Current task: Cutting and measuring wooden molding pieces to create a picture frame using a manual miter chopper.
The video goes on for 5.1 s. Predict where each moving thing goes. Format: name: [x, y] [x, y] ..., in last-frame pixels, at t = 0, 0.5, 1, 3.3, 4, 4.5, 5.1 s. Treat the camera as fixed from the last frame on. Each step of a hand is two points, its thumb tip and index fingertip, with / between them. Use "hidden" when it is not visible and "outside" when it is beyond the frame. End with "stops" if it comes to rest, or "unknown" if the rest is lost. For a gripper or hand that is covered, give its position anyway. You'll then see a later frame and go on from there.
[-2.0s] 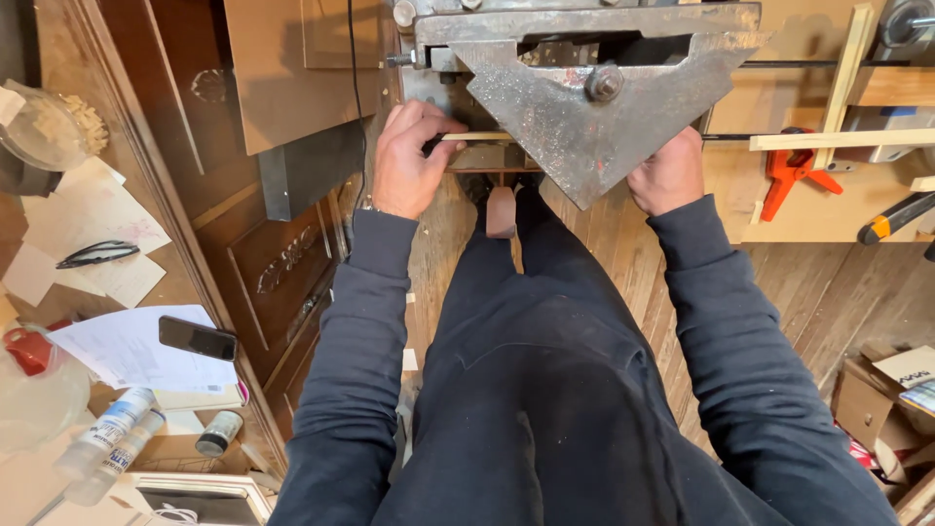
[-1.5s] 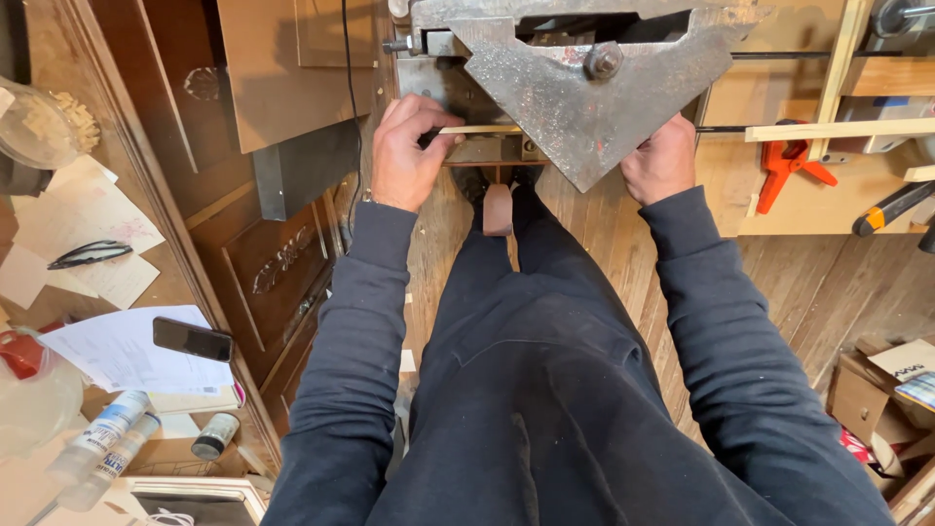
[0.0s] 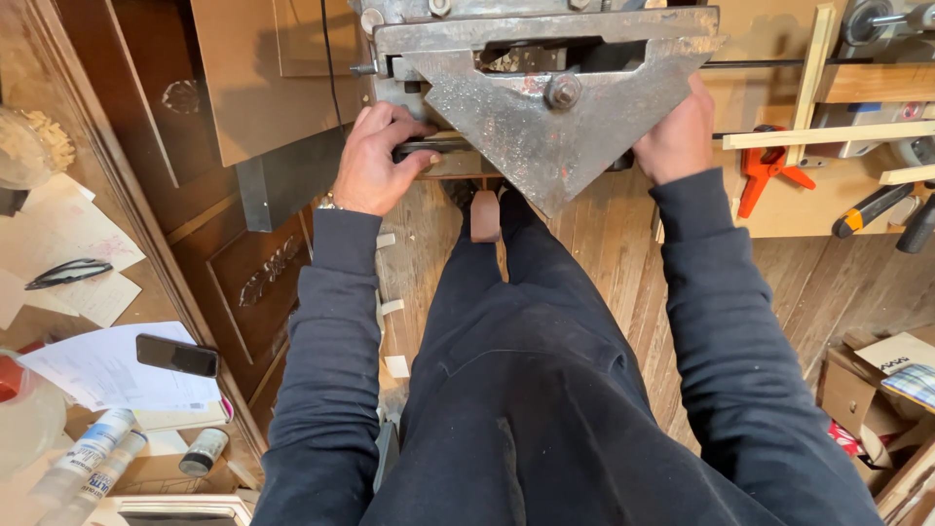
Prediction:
short wooden molding piece: [446, 137] [502, 134] [554, 131] hidden [459, 151] [453, 151] [444, 147]
tiny wooden offcut: hidden hidden [684, 144] hidden [767, 216] stops
left hand: [432, 159]/[426, 132] [429, 159]/[419, 136] [433, 155]/[424, 125] [443, 180]/[432, 159] [428, 180]/[419, 156] [421, 178]/[411, 152] [426, 173]/[416, 145]
right hand: [624, 100]/[634, 78] [633, 98]/[647, 77] [677, 145]/[668, 153] unknown

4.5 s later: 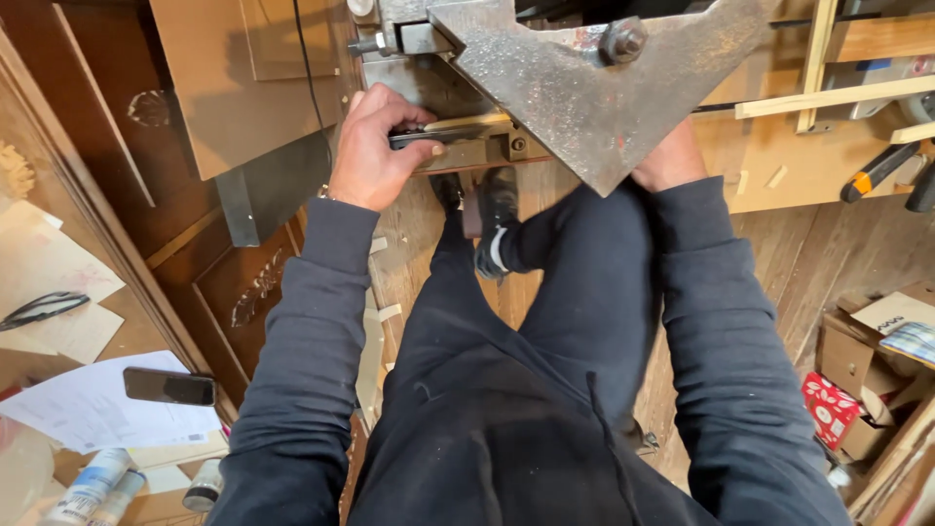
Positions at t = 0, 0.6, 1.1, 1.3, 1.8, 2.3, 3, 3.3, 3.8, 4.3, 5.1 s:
short wooden molding piece: [467, 123] [459, 117] [454, 118] [455, 118] [459, 121] [467, 119] [478, 121] [479, 117] [469, 117] [476, 126] [480, 99]
short wooden offcut: hidden hidden hidden hidden hidden hidden hidden hidden hidden [601, 118] [616, 89]
left hand: [437, 151]/[426, 122] [442, 144]/[431, 115] [441, 143]/[427, 118] [442, 144]/[426, 119] [442, 142]/[427, 117] [451, 141]/[437, 116] [465, 142]/[453, 117] [464, 145]/[451, 119] [457, 146]/[443, 123] [457, 134]/[444, 113] [455, 118]/[441, 98]
right hand: [610, 122]/[612, 105] [614, 119]/[614, 91] [599, 121]/[609, 94] [599, 120]/[610, 92] [597, 120]/[611, 88] [603, 121]/[619, 96] [609, 126]/[629, 103] [612, 125]/[637, 108] [607, 134]/[630, 115] [602, 117]/[622, 105] [604, 99]/[622, 78]

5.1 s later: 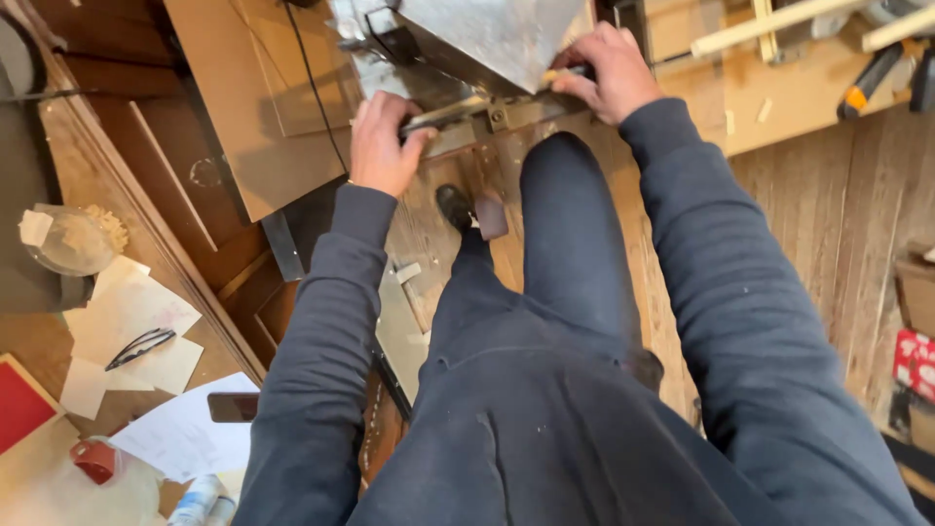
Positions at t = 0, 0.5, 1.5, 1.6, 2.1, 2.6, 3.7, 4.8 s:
short wooden molding piece: [446, 113] [460, 158] [683, 193] [685, 190] [689, 185] [691, 185] [674, 274] [710, 219]
long wooden molding strip: [764, 26] [764, 26] [764, 26] [764, 26] [764, 26] [764, 26] [736, 47] [839, 123]
short wooden offcut: [560, 75] [609, 84] [768, 125] stops
long pale wooden slat: [898, 29] [898, 29] outside outside outside outside stops
left hand: [429, 133]/[414, 120] [443, 176]/[437, 175] [678, 212]/[677, 189] [680, 210]/[680, 185] [685, 207]/[683, 181] [688, 209]/[685, 183] [677, 291]/[670, 276] [707, 237]/[703, 216]
right hand: [555, 86]/[567, 65] [633, 96]/[655, 86] [873, 68]/[855, 73] [837, 80]/[832, 83] [804, 88]/[800, 96] [806, 85]/[796, 92] [716, 51]/[711, 53] [871, 31]/[845, 55]

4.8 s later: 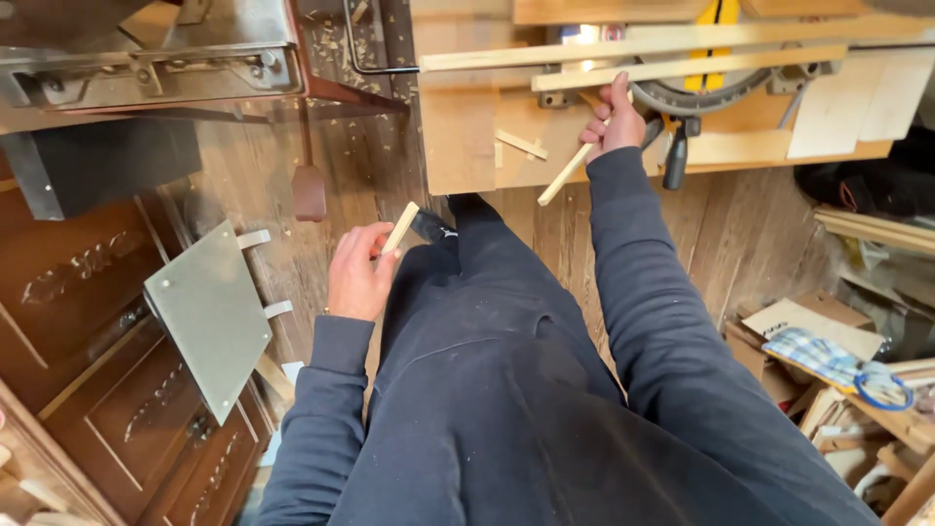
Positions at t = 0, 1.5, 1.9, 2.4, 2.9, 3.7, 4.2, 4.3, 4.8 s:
short wooden molding piece: [399, 231] [183, 267] [215, 326] outside [19, 261] [139, 249] [143, 247] [140, 248] [127, 252]
long wooden molding strip: [577, 161] outside outside outside outside outside outside outside outside
medium wooden molding strip: hidden [327, 285] [344, 289] [366, 294] [398, 294] [255, 262] [258, 266] [256, 269] [235, 283]
left hand: [395, 251]/[388, 227] [226, 292]/[221, 269] [196, 313]/[191, 311] [3, 270]/outside [93, 271]/[62, 263] [190, 265]/[168, 251] [185, 262]/[176, 245] [182, 260]/[172, 243] [169, 261]/[164, 246]
right hand: [626, 71]/[608, 92] [312, 301]/[322, 294] [331, 281]/[320, 286] [343, 310]/[346, 286] [377, 308]/[383, 289] [310, 299]/[310, 280] [306, 307]/[303, 284] [305, 309]/[301, 287] [287, 317]/[280, 291]

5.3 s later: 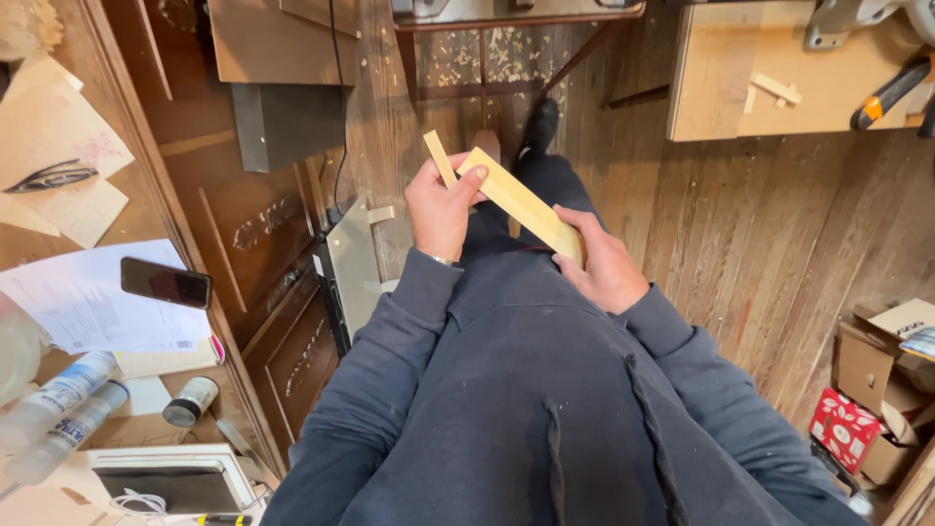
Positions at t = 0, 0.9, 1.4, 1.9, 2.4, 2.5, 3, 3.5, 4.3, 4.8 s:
short wooden molding piece: [440, 159] [465, 148] outside outside [206, 18] [255, 43] [295, 27] [289, 23] [275, 30] hidden
long wooden molding strip: [522, 213] [625, 111] outside outside outside outside outside outside outside outside
left hand: [480, 166]/[472, 155] [431, 161]/[448, 147] outside outside outside/[245, 5] [262, 15]/[264, 7] [314, 4]/outside [314, 2]/outside [277, 41]/[281, 40] outside
right hand: [554, 259]/[560, 206] [568, 130]/[544, 104] outside outside [415, 4]/outside [412, 9]/outside [405, 31]/outside [409, 40]/outside [410, 27]/outside [413, 7]/outside

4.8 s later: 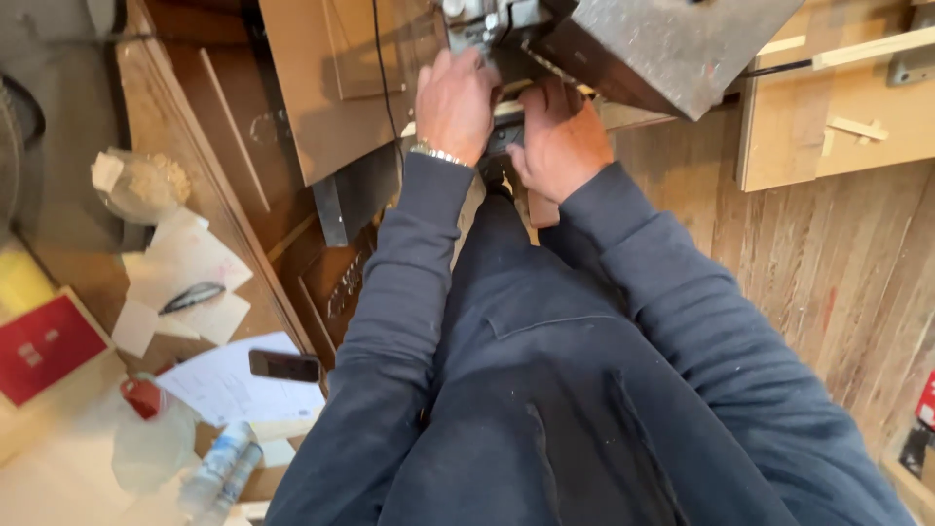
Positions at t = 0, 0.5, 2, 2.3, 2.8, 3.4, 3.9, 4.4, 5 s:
long wooden molding strip: [596, 89] [591, 83] [535, 94] [531, 94] [533, 98] [535, 94] [535, 95] [535, 95] [721, 65]
left hand: [492, 89]/[495, 81] [501, 96]/[502, 88] [493, 97]/[506, 78] [493, 95]/[506, 79] [490, 97]/[502, 86] [495, 96]/[499, 84] [494, 97]/[500, 82] [500, 97]/[504, 84] [487, 109]/[491, 94]
right hand: [512, 147]/[526, 99] [511, 139]/[524, 94] [709, 61]/[710, 46] [712, 66]/[713, 53] [699, 64]/[702, 54] [702, 66]/[705, 51] [703, 68]/[705, 50] [710, 61]/[718, 40] [893, 94]/[877, 106]

